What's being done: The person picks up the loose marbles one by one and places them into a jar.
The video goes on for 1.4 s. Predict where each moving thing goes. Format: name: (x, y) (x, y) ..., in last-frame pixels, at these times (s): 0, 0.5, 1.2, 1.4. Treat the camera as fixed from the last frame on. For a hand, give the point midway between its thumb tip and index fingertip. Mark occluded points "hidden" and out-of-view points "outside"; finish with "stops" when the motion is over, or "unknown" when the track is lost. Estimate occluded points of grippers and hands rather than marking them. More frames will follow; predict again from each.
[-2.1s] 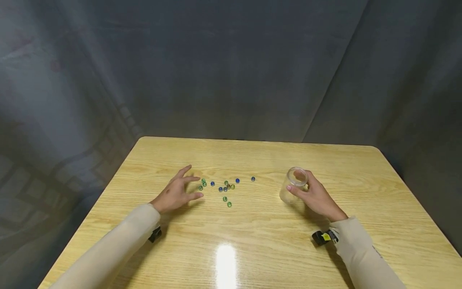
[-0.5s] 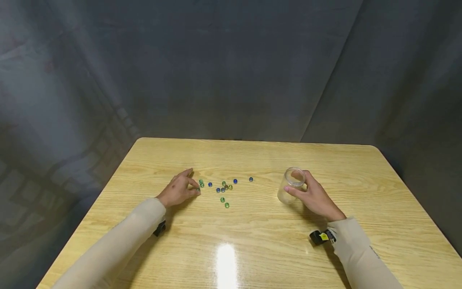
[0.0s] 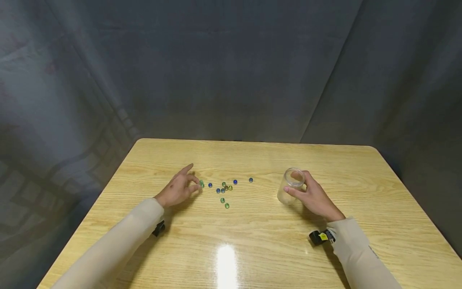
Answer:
green marble: (200, 185) (209, 179) (231, 172) (239, 171)
left hand: (201, 190) (211, 183) (235, 175) (242, 174)

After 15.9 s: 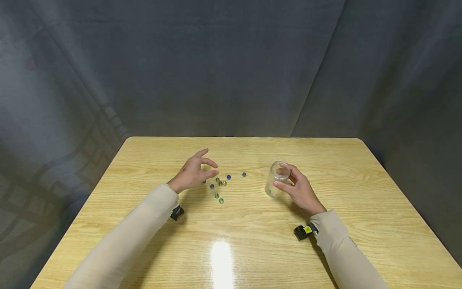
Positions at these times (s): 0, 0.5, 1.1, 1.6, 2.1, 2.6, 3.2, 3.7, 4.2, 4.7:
left hand: (219, 172) (209, 174) (202, 178) (198, 180) stops

